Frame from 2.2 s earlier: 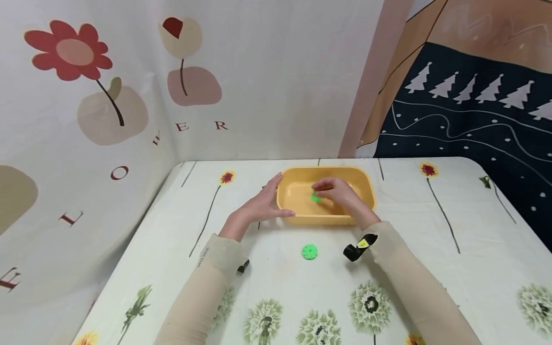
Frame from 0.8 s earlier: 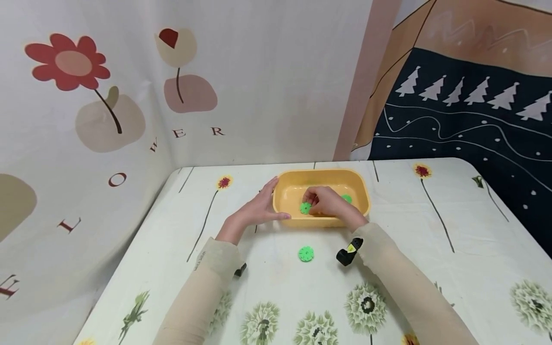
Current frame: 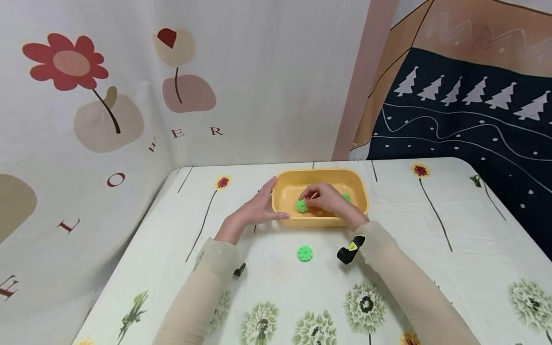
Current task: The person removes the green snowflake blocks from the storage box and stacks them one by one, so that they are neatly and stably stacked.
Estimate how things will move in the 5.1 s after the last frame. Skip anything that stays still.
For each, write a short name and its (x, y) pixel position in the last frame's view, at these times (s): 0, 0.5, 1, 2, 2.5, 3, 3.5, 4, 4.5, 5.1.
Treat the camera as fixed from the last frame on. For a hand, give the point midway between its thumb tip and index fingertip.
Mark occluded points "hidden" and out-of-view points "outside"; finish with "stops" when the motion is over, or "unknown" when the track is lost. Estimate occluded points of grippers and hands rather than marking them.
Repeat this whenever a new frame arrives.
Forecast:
green snowflake block: (302, 206) (300, 206) (301, 197) (306, 244) (306, 249) (305, 250) stops
right hand: (295, 202) (293, 201) (296, 192) (302, 238) (303, 245) (301, 246) (302, 246) (302, 246) (304, 241) (304, 225)

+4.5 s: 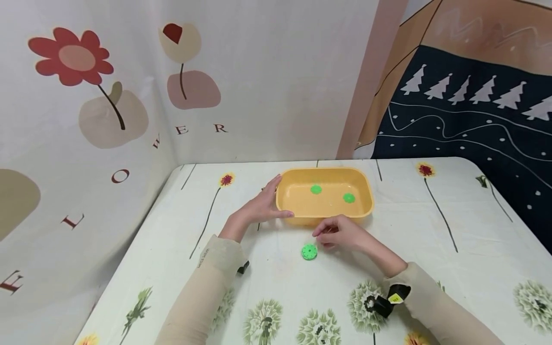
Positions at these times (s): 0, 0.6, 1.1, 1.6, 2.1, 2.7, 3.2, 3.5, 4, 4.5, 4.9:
green snowflake block: (316, 190) (316, 190) (316, 190) (316, 190) (318, 200) (317, 202) (315, 203) (313, 202) (312, 196) (306, 218) (309, 249)
right hand: (309, 240) (308, 224) (307, 190) (305, 186) (307, 202) (307, 205) (306, 202) (308, 199) (306, 193) (301, 214) (305, 243)

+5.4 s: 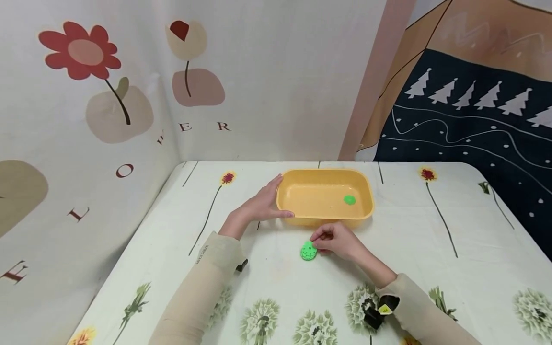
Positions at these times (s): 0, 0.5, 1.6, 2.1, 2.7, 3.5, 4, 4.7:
green snowflake block: (349, 199) (349, 199) (349, 199) (338, 200) (334, 201) (325, 201) (321, 201) (311, 252)
right hand: (304, 244) (304, 245) (327, 185) (326, 197) (326, 202) (319, 197) (317, 196) (309, 247)

